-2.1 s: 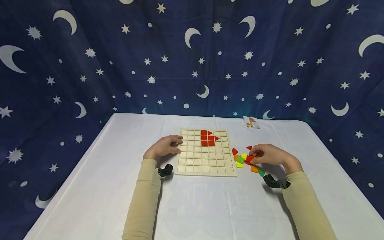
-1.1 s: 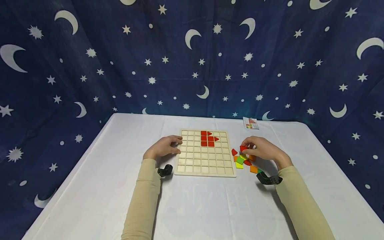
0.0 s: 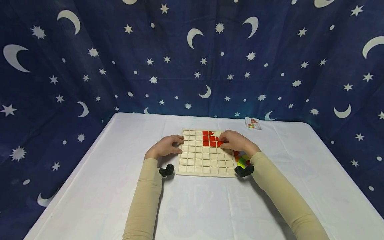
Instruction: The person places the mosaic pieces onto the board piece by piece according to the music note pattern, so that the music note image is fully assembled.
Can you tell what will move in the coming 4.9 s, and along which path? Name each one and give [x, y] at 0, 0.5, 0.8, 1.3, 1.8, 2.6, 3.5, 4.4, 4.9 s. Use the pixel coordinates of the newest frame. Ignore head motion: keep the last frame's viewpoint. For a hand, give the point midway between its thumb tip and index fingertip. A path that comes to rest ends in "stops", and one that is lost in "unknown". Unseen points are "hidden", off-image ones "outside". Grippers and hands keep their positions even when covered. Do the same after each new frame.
red triangle tile: [250, 149] [250, 149] [250, 149] [250, 149] [250, 149] [250, 146] [227, 143] stops
right hand: [221, 145] [221, 145] [222, 145] [242, 147] [254, 151] [249, 149] [228, 145] [236, 140] [255, 143]

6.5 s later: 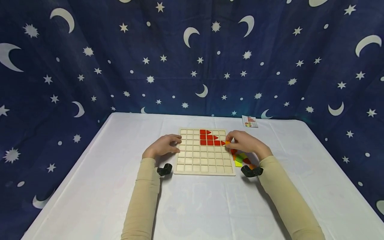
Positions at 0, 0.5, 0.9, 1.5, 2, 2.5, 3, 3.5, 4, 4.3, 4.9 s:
orange square tile: [227, 143] [203, 148] stops
light green square tile: [239, 159] [239, 159] [239, 159] [239, 159] [239, 159] [240, 160] [222, 154] [204, 154] stops
right hand: [228, 146] [204, 149] [204, 149] [241, 148] [242, 161] [241, 161] [224, 156] [205, 156] [205, 156] [216, 150] [245, 153]

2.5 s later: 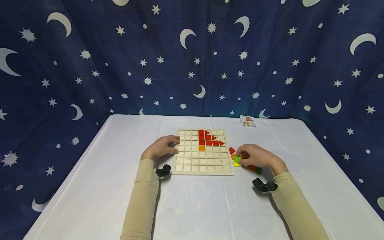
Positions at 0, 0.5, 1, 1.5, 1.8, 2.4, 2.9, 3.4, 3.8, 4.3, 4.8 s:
light green square tile: [238, 159] [221, 154] [202, 154] stops
red quarter-circle tile: [232, 151] [232, 151] [232, 151] [232, 151] [232, 151] [232, 151] [232, 151] [232, 149] [233, 148] [233, 147] [214, 152]
right hand: [239, 160] [222, 156] [203, 156] [203, 156] [214, 150] [243, 153] [242, 157] [233, 152] [234, 150] [234, 150] [217, 154]

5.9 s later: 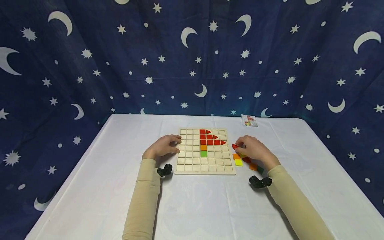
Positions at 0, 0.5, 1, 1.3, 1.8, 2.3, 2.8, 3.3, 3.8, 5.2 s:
red quarter-circle tile: [235, 146] [234, 145] [234, 145] [234, 145] [234, 145] [234, 145] [234, 145] [234, 145] [234, 146] [212, 158]
orange square tile: [236, 157] [236, 154] [235, 151] [235, 150] [212, 157] [204, 161] stops
right hand: [237, 150] [237, 157] [237, 154] [237, 152] [213, 159] [205, 163] [210, 157] [237, 143] [237, 148] [213, 160]

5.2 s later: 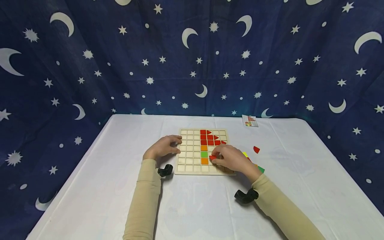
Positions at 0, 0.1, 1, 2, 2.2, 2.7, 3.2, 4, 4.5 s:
red quarter-circle tile: [212, 158] [211, 160] [204, 167] stops
right hand: [213, 161] [212, 163] [206, 171] stops

